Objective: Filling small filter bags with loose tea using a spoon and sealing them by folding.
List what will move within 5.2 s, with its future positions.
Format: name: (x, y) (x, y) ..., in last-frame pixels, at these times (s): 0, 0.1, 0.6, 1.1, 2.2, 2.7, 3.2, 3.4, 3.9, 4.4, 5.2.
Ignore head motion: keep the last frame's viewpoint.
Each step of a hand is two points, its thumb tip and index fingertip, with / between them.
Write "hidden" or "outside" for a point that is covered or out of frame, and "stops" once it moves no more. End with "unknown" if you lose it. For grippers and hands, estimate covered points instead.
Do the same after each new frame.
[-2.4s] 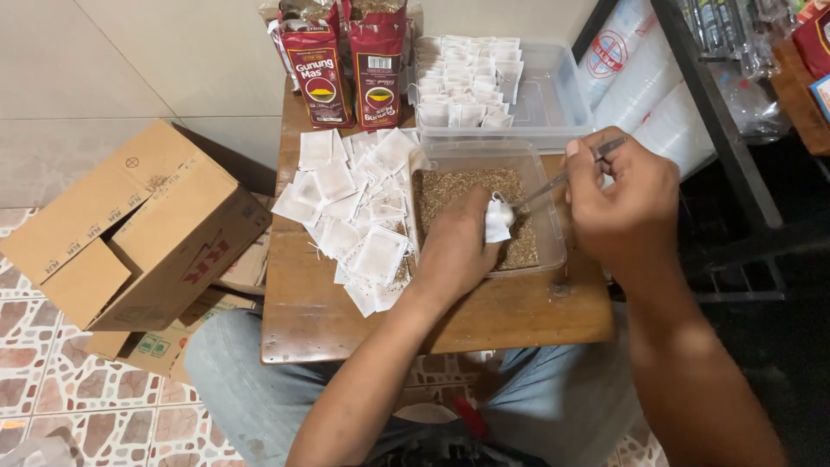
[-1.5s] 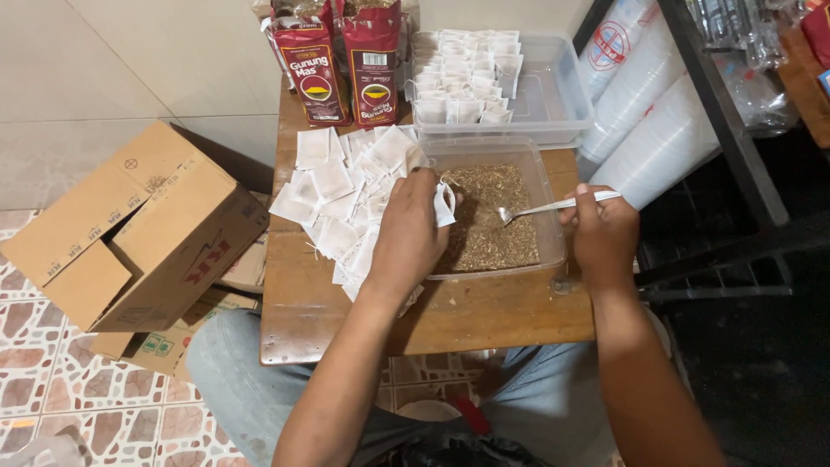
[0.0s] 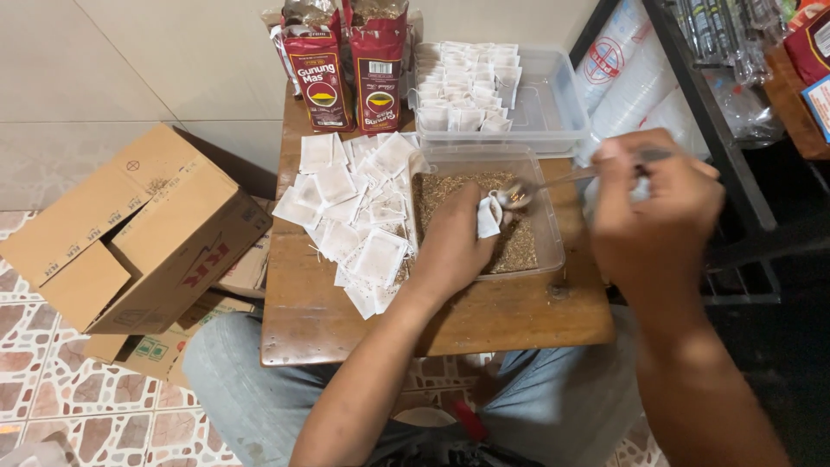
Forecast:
metal spoon: (577, 175) (606, 168) (557, 234) (599, 195) (581, 189) (581, 187) (585, 212) (564, 229) (591, 211) (570, 186) (550, 236)
white tea filter bag: (489, 215) (480, 215) (454, 209) (478, 215) (488, 220) (496, 220) (474, 212) (469, 212) (473, 213) (495, 225) (465, 204)
left hand: (506, 216)/(489, 215) (504, 214)/(482, 218) (481, 207)/(457, 207) (456, 223)/(470, 210) (491, 238)/(487, 214) (507, 227)/(496, 213) (515, 218)/(499, 221) (511, 212)/(488, 213) (484, 208)/(468, 211) (497, 234)/(492, 225) (496, 221)/(476, 185)
right hand: (613, 145)/(606, 165) (666, 147)/(634, 166) (582, 216)/(568, 232) (634, 169)/(613, 193) (617, 159)/(598, 182) (610, 160)/(598, 178) (628, 197)/(611, 205) (598, 213)/(584, 229) (630, 186)/(613, 206) (600, 147)/(595, 170) (574, 225)/(599, 208)

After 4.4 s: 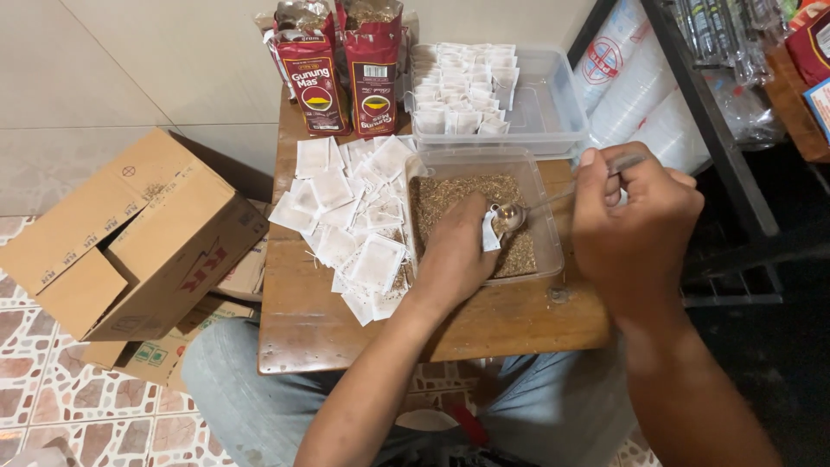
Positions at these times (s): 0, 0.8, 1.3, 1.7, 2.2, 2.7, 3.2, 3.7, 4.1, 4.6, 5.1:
metal spoon: (565, 193) (548, 241) (568, 243) (568, 243) (568, 243) (568, 243) (568, 243) hidden hidden hidden hidden
white tea filter bag: (492, 230) (461, 209) (473, 216) (497, 207) (500, 211) (496, 218) (509, 214) (508, 219) (506, 224) (508, 215) (503, 229)
left hand: (494, 239)/(488, 230) (492, 227)/(471, 190) (478, 259)/(475, 193) (480, 225)/(477, 192) (488, 212)/(489, 212) (473, 209)/(480, 210) (496, 218)/(499, 205) (489, 209)/(489, 209) (516, 225)/(514, 217) (524, 235)/(512, 218) (504, 204)/(498, 205)
right hand: (597, 153)/(592, 175) (572, 229)/(598, 211) (502, 220)/(494, 220) (519, 210)/(517, 207) (522, 220)/(519, 218) (522, 219)/(518, 215) (532, 218)/(525, 209) (531, 212)/(525, 210) (531, 212)/(527, 211) (530, 208)/(530, 204) (514, 208)/(515, 210)

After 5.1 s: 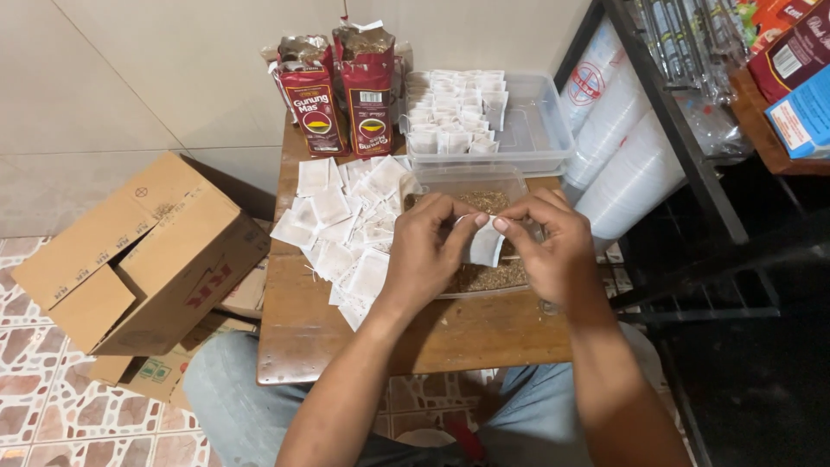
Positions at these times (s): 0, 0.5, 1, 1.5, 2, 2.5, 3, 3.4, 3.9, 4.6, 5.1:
white tea filter bag: (484, 241) (487, 234) (492, 230) (491, 231) (485, 225) (487, 222) (486, 232) (487, 234) (485, 231) (466, 219) (474, 224)
left hand: (484, 218)/(479, 219) (493, 237)/(485, 224) (505, 255)/(487, 244) (489, 211)/(489, 211) (503, 238)/(495, 222) (506, 235)/(492, 221) (481, 209)/(481, 207) (483, 207)/(483, 204) (486, 216)/(479, 216) (460, 203)/(456, 198) (465, 208)/(465, 206)
right hand: (495, 221)/(495, 224) (504, 217)/(500, 218) (513, 218)/(511, 218) (505, 216)/(504, 215) (498, 212)/(499, 209) (503, 209)/(501, 206) (497, 218)/(496, 216) (501, 219)/(500, 217) (502, 216)/(500, 214) (482, 204)/(482, 200) (487, 213)/(485, 210)

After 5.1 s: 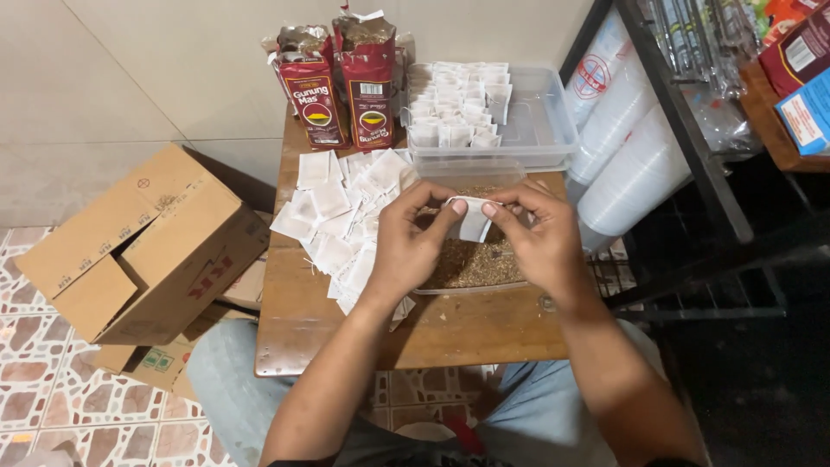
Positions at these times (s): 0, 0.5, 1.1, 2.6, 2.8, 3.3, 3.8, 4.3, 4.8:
white tea filter bag: (472, 218) (464, 210) (462, 204) (456, 193) (460, 195) (465, 195) (462, 188) (455, 201) (455, 202)
left hand: (463, 201)/(463, 199) (478, 211)/(469, 199) (467, 212)/(456, 205) (448, 180)/(454, 179) (450, 181)/(455, 181) (465, 201)/(461, 192) (465, 194)/(462, 189) (450, 183)/(450, 181) (447, 183)/(453, 187)
right hand: (486, 206)/(484, 203) (482, 194)/(481, 193) (479, 193)/(479, 189) (466, 183)/(458, 182) (475, 183)/(465, 184) (478, 180)/(473, 182) (475, 186)/(474, 182) (470, 197)/(461, 195) (464, 189)/(456, 194)

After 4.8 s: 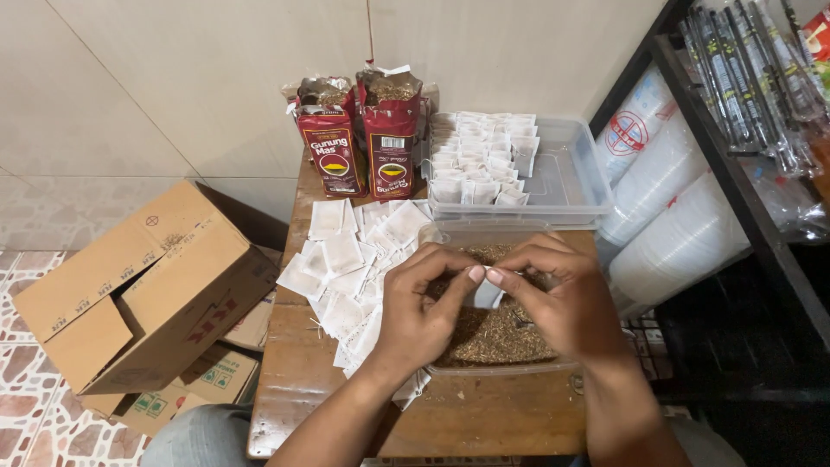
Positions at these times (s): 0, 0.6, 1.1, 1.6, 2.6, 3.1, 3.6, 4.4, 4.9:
white tea filter bag: (486, 289) (500, 261) (491, 266) (491, 282) (476, 276) (547, 157) (525, 157) (518, 162) (518, 162)
left hand: (479, 268)/(485, 274) (523, 305)/(486, 248) (491, 281)/(500, 262) (490, 284)/(484, 279) (467, 265)/(471, 264) (473, 267)/(466, 253) (473, 267)/(471, 254) (464, 265)/(458, 252) (275, 280)/(271, 272)
right hand: (496, 273)/(487, 277) (518, 251)/(518, 252) (512, 266)/(507, 261) (513, 273)/(507, 268) (494, 283)/(490, 268) (561, 157)/(566, 148) (539, 157)/(536, 150) (541, 149)/(553, 133) (334, 263)/(320, 250)

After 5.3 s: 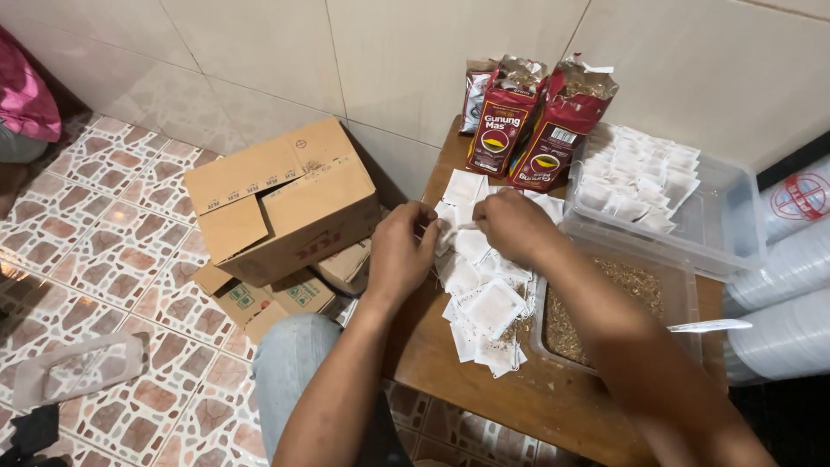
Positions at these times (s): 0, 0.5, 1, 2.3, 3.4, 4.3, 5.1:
metal spoon: (687, 328) (687, 328) (687, 328) (687, 328) (695, 324) (699, 313) (750, 301)
white tea filter bag: (460, 218) (548, 225) (602, 273) (598, 275) (572, 279) (572, 292) (596, 332)
left hand: (438, 224)/(431, 220) (557, 221)/(557, 219) (635, 272)/(637, 264) (611, 276)/(629, 255) (586, 278)/(611, 263) (568, 279)/(597, 266) (591, 332)/(625, 309)
right hand: (484, 227)/(476, 225) (579, 221)/(572, 212) (655, 290)/(652, 272) (620, 283)/(613, 280) (722, 303)/(741, 300) (736, 299)/(715, 320) (659, 307)/(661, 306)

